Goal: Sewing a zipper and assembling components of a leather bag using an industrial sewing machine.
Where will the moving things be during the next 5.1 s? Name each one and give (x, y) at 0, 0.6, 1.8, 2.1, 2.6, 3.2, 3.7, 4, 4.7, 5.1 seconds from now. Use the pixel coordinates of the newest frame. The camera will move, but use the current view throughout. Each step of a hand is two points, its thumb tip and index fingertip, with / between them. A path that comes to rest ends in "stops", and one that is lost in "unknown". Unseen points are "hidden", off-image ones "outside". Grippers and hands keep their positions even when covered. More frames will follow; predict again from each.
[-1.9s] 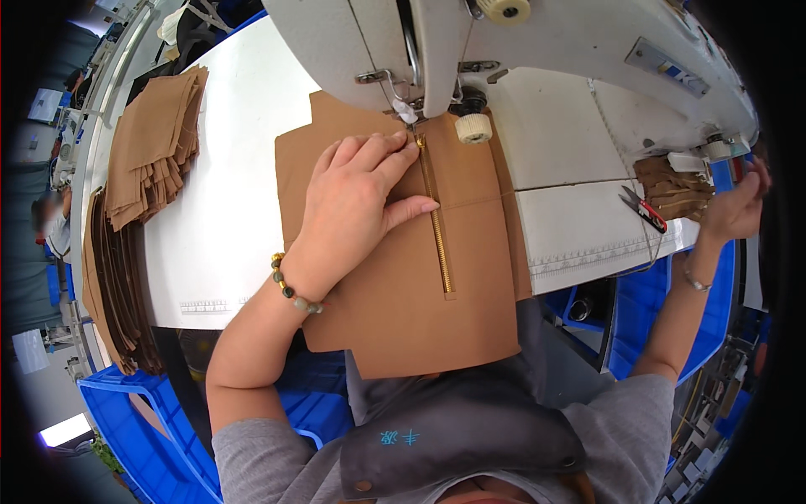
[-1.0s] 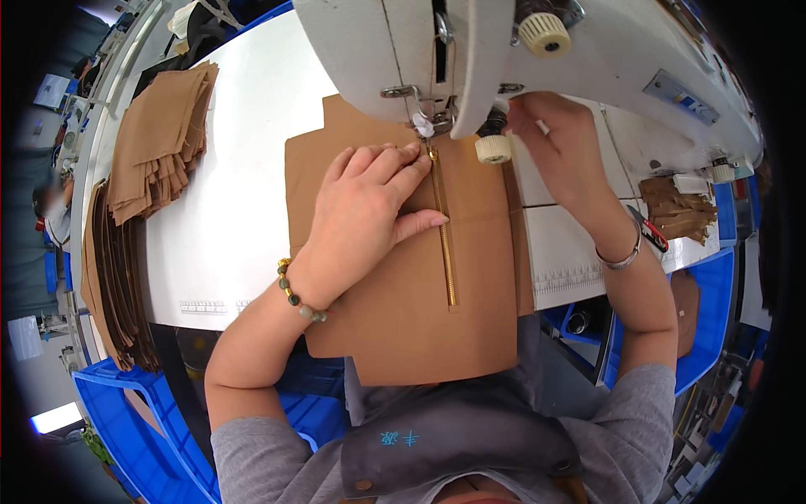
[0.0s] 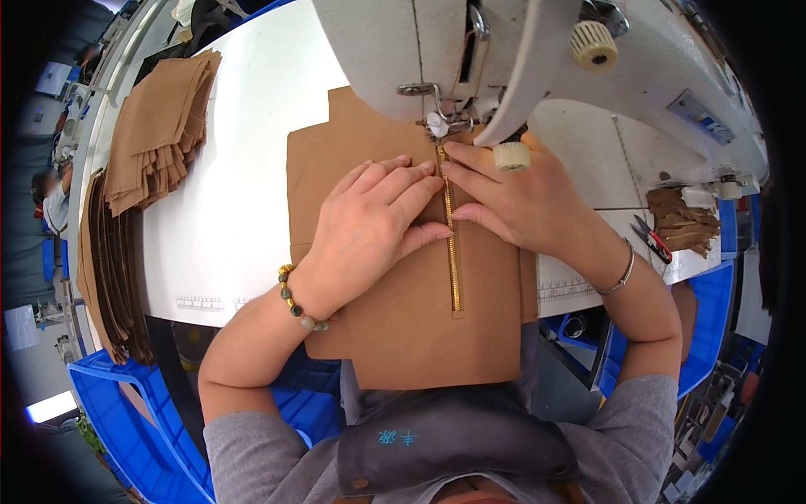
brown leather bag panel with gold zipper: (412, 236) (411, 220) (413, 224) (410, 223) (409, 217) (405, 219) (405, 217) (404, 218) (411, 222) (412, 222)
left hand: (438, 232)/(438, 181) (437, 219)/(434, 163) (434, 343)/(444, 285) (405, 274)/(396, 285) (353, 270)/(374, 251) (358, 276)/(376, 263) (355, 279)/(379, 258) (354, 281)/(375, 256) (417, 336)/(446, 300) (418, 331)/(448, 295)
right hand: (457, 215)/(454, 173) (454, 210)/(458, 171) (526, 270)/(535, 263) (477, 303)/(476, 295) (471, 306)/(465, 295) (479, 304)/(470, 290) (481, 305)/(473, 292) (479, 307)/(471, 294) (487, 329)/(476, 302) (484, 328)/(472, 303)

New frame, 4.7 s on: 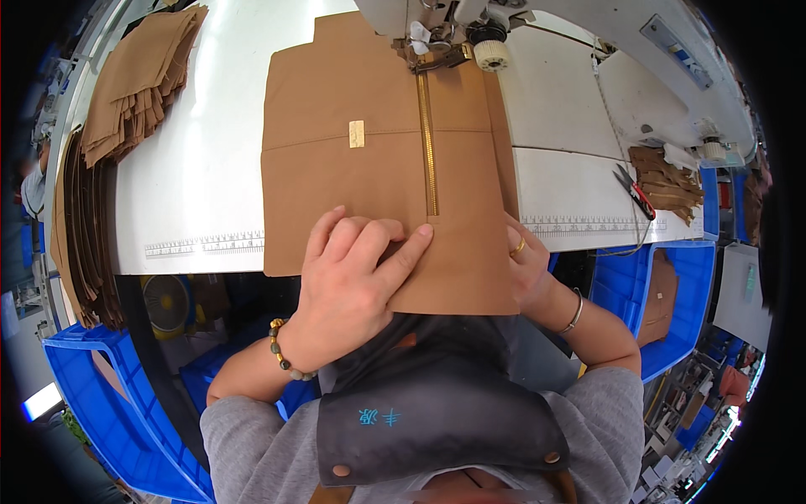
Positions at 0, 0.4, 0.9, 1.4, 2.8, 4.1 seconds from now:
brown leather bag panel with gold zipper: (389, 154) (390, 154) (390, 154) (392, 152) (391, 110) (387, 61)
left hand: (394, 275)/(424, 233) (395, 269)/(427, 228) (440, 323)/(429, 231) (405, 253)/(426, 216) (414, 169)/(405, 97) (416, 150)/(411, 97)
right hand: (468, 272)/(457, 239) (464, 271)/(452, 240) (505, 258)/(502, 241) (447, 257)/(445, 238) (436, 182)/(434, 126) (457, 112)/(451, 105)

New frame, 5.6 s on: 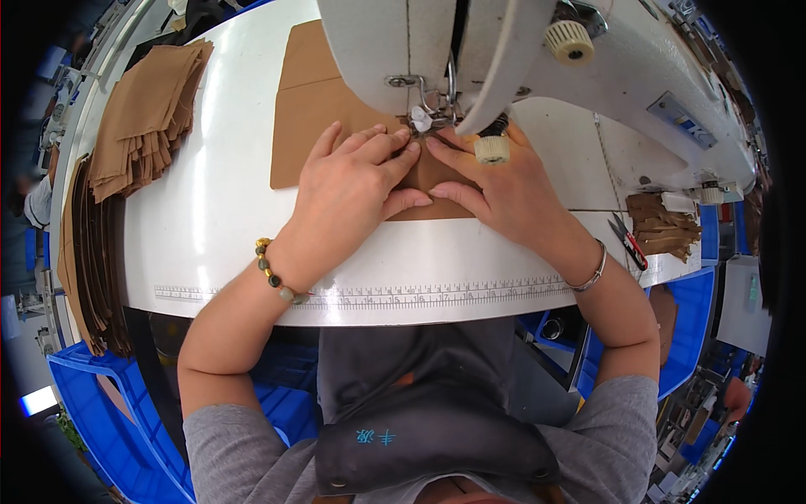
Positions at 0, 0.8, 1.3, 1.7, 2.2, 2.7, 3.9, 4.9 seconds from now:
brown leather bag panel with gold zipper: (388, 111) (389, 109) (487, 155) (495, 149) (493, 148) (497, 144) (500, 140) (480, 121)
left hand: (421, 203)/(411, 143) (420, 197)/(408, 146) (411, 198)/(412, 155) (405, 203)/(419, 167) (430, 197)/(458, 162) (449, 175)/(468, 147) (373, 176)/(412, 150) (402, 127)/(401, 89)
right hand: (437, 195)/(445, 156) (441, 189)/(447, 154) (425, 248)/(432, 204) unknown

